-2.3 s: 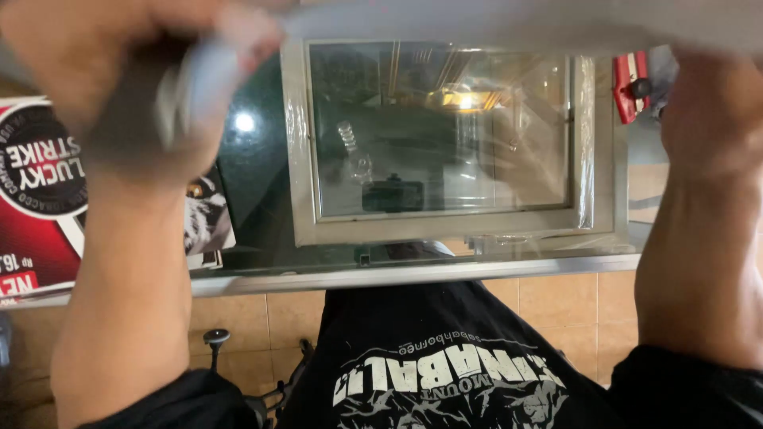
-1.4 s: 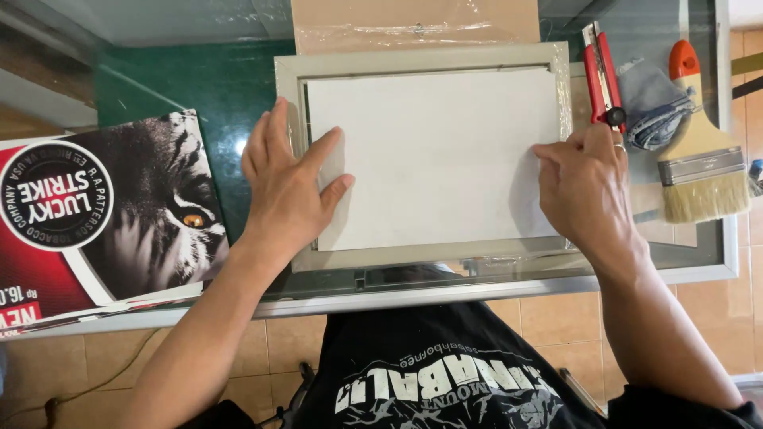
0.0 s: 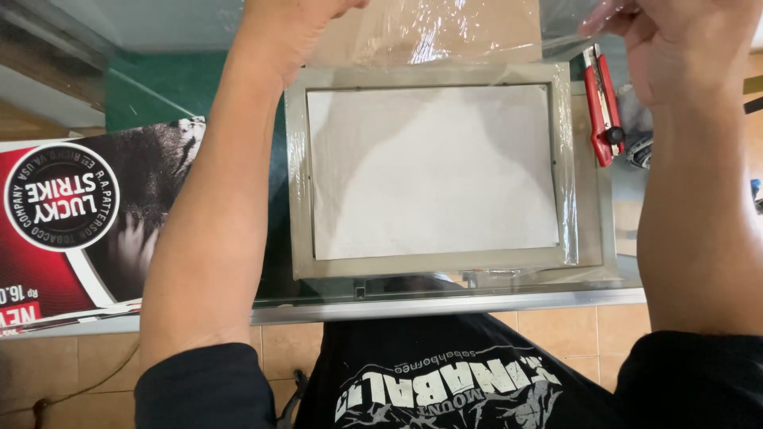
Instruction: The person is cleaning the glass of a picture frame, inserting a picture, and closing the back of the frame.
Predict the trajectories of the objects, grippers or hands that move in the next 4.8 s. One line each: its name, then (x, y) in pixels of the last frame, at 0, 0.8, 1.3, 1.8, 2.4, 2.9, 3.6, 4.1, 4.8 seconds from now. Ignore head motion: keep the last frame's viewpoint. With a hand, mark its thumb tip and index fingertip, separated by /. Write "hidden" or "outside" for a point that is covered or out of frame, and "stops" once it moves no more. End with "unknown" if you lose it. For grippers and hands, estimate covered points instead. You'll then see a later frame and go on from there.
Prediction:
clear plastic film sheet: (459, 30) (417, 159) (424, 163) (424, 163) (424, 163) (424, 163) hidden hidden hidden
brown backing board: (423, 21) (423, 21) (405, 18) (385, 15) (191, 102) (407, 110) (425, 168) (421, 165) (424, 157)
left hand: (334, 11)/(328, 6) (432, 279)/(432, 190) (430, 261)/(440, 212) (432, 264)/(442, 214) (429, 276)/(462, 223) (432, 272)/(463, 226) (434, 267)/(451, 231) (428, 287)/(454, 252) (353, 226)/(294, 174)

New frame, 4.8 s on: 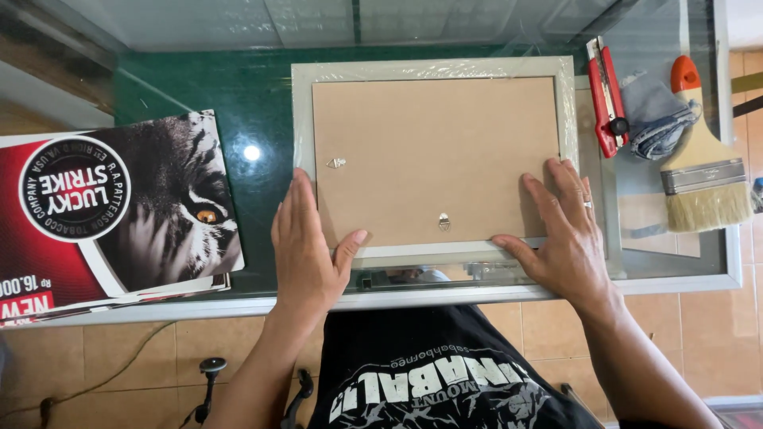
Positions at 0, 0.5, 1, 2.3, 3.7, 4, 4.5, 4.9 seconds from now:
white picture frame with glass: (438, 162) (438, 162) (438, 162) (438, 162) (428, 127) (420, 136) (422, 149) (425, 165)
brown backing board: (438, 162) (438, 160) (438, 168) (431, 172) (426, 127) (420, 136) (421, 149) (425, 165)
left hand: (364, 231)/(308, 179) (378, 240)/(314, 182) (315, 181)/(308, 149) (320, 180)/(317, 164) (336, 150)/(279, 126) (336, 165)/(278, 137) (335, 174)/(276, 150) (344, 87)/(343, 80)
right hand: (492, 240)/(529, 181) (493, 241)/(525, 181) (331, 183)/(338, 161) (335, 166)/(332, 153) (524, 129)/(568, 93) (516, 140)/(563, 101) (512, 151)/(570, 109) (511, 82)/(510, 72)

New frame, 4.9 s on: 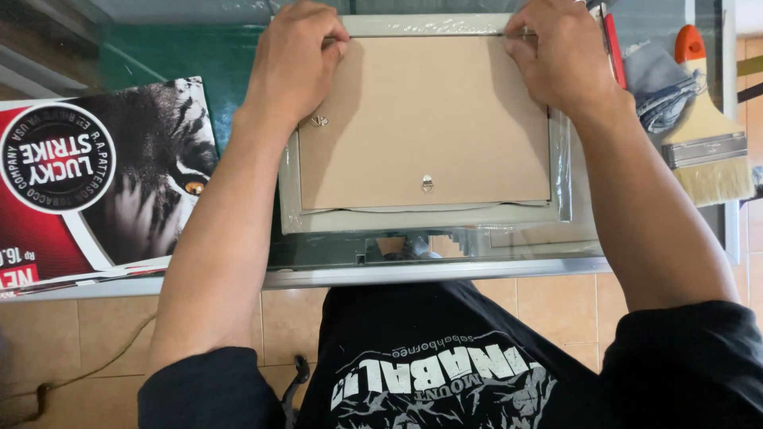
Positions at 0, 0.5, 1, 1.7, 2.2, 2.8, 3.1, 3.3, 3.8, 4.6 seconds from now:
white picture frame with glass: (426, 122) (426, 122) (426, 122) (426, 122) (426, 122) (445, 79) (458, 196) (453, 196) (435, 200) (464, 87)
city picture sheet with white back: hidden hidden hidden hidden hidden hidden (451, 182) (444, 182) (433, 185) hidden
brown backing board: (424, 122) (424, 122) (424, 122) (424, 122) (424, 122) (445, 82) hidden hidden hidden (461, 87)
left hand: (340, 48)/(339, 40) (350, 35)/(347, 34) (299, 116)/(279, 131) (355, 220)/(346, 220) (343, 220)/(337, 221) (305, 134)/(246, 101) (233, 170)/(206, 192) (247, 169)/(227, 196) (248, 177)/(214, 191) (340, 267)/(361, 230)
right hand: (517, 43)/(516, 32) (503, 36)/(507, 33) (563, 109)/(577, 125) (512, 213)/(511, 208) (518, 217)/(523, 216) (575, 124)/(631, 89) (648, 162)/(663, 183) (623, 161)/(654, 180) (607, 162)/(622, 169) (640, 157)/(608, 167)

